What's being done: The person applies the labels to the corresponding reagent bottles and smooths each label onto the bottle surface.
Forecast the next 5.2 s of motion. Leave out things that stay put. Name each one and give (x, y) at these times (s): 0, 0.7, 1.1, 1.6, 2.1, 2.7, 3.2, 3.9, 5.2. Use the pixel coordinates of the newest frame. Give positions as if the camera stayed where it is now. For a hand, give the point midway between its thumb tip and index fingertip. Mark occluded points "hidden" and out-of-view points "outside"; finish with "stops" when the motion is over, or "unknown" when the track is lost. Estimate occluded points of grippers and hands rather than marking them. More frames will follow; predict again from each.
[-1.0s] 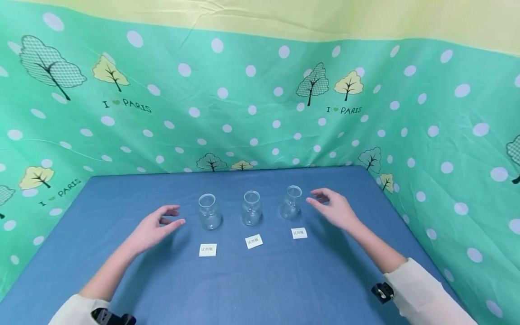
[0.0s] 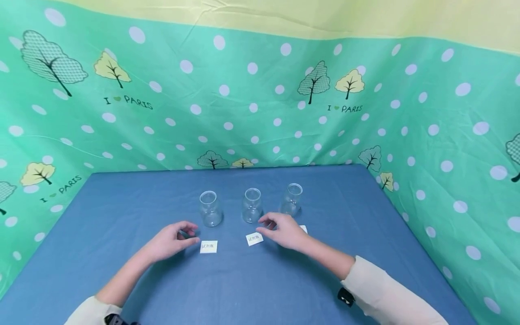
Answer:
white adhesive label with writing: (209, 246) (209, 246) (209, 246) (209, 247) (208, 246) (210, 242) (212, 236) (215, 231) (217, 234)
left hand: (194, 237) (198, 245) (199, 247) (198, 249) (198, 250) (198, 246) (200, 245) (204, 241) (213, 239)
right hand: (254, 228) (222, 242) (213, 246) (210, 248) (209, 248) (211, 245) (214, 240) stops

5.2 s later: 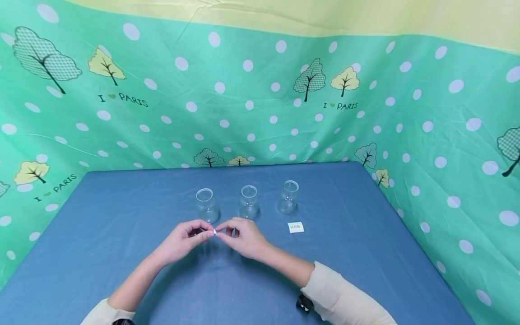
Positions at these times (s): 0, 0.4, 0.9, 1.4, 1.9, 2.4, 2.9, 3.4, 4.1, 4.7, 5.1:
white adhesive label with writing: (214, 231) (214, 232) (215, 231) (218, 230) (222, 224) (226, 219) (231, 219) (234, 219) stops
blank label backing paper: hidden hidden hidden hidden (218, 229) (219, 227) (219, 229) (215, 232) (211, 237) (208, 240) (206, 240)
left hand: (210, 236) (210, 236) (210, 237) (210, 236) (209, 234) (208, 236) (207, 239) (204, 241) (201, 244) (196, 248) (194, 248)
right hand: (212, 236) (212, 236) (212, 236) (215, 233) (222, 228) (228, 223) (234, 220) (238, 219) stops

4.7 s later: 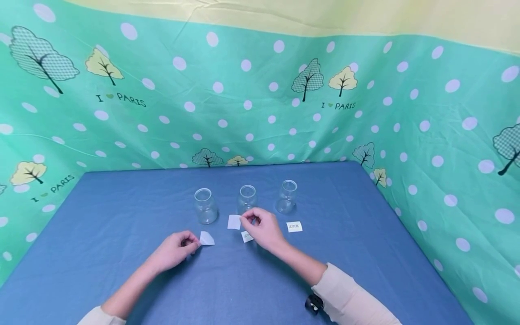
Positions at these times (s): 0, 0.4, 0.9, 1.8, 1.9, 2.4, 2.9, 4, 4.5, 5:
white adhesive label with writing: (234, 221) (234, 222) (233, 224) (227, 229) (226, 229) (223, 231) (222, 228) (210, 221) (206, 217) (205, 216)
left hand: (195, 248) (193, 248) (189, 247) (213, 237) (215, 236) (215, 233) (213, 235) (200, 228) (196, 223) (194, 221)
right hand: (237, 221) (237, 222) (236, 223) (229, 228) (228, 229) (222, 236) (219, 240) (212, 223) (208, 218) (206, 216)

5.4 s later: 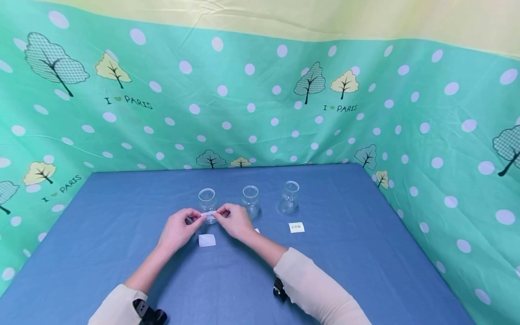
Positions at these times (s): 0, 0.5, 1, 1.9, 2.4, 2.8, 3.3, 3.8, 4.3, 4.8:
left hand: (198, 220) (199, 220) (197, 217) (196, 208) (197, 211) (197, 210) (197, 210) (195, 212) (193, 219) (207, 224)
right hand: (210, 215) (211, 215) (214, 212) (211, 206) (212, 207) (211, 208) (212, 206) (215, 206) (217, 217) (230, 221)

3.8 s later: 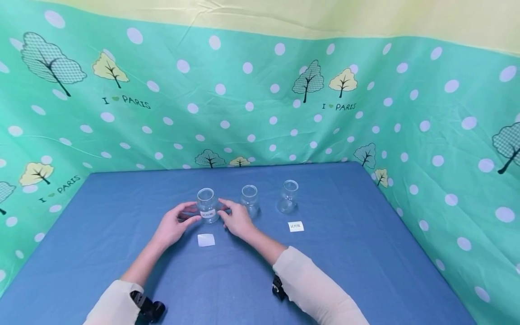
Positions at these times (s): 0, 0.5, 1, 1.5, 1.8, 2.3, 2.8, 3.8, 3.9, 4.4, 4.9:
white adhesive label with writing: hidden hidden (250, 236) (250, 236) (250, 236) (251, 234) (252, 233) (253, 227) (253, 226) (251, 223) (249, 222)
left hand: (193, 212) (192, 219) (205, 224) (224, 230) (233, 234) (241, 237) (242, 239) (243, 233) stops
right hand: (214, 206) (215, 216) (229, 220) (245, 225) (253, 228) (254, 232) (252, 234) (254, 229) (254, 229) (253, 225) (249, 226)

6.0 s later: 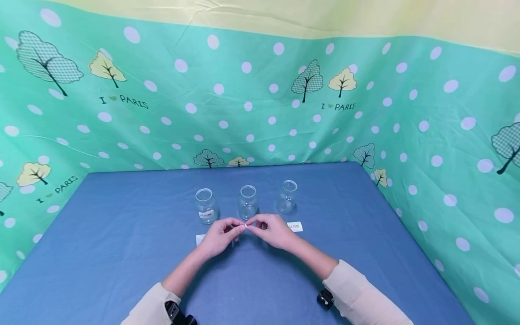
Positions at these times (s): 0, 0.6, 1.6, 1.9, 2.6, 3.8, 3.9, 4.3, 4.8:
white adhesive label with writing: (245, 225) (248, 225) (257, 217) (261, 216) (264, 215) (261, 217) (261, 217) (259, 218) (256, 218)
blank label backing paper: hidden hidden (252, 224) (253, 225) (253, 230) (250, 237) stops
left hand: (241, 229) (244, 230) (243, 233) (243, 233) (244, 237) (236, 241) (237, 238) (241, 228) (246, 223)
right hand: (242, 229) (246, 227) (260, 218) (263, 215) (268, 213) (264, 215) (264, 215) (262, 217) (258, 216)

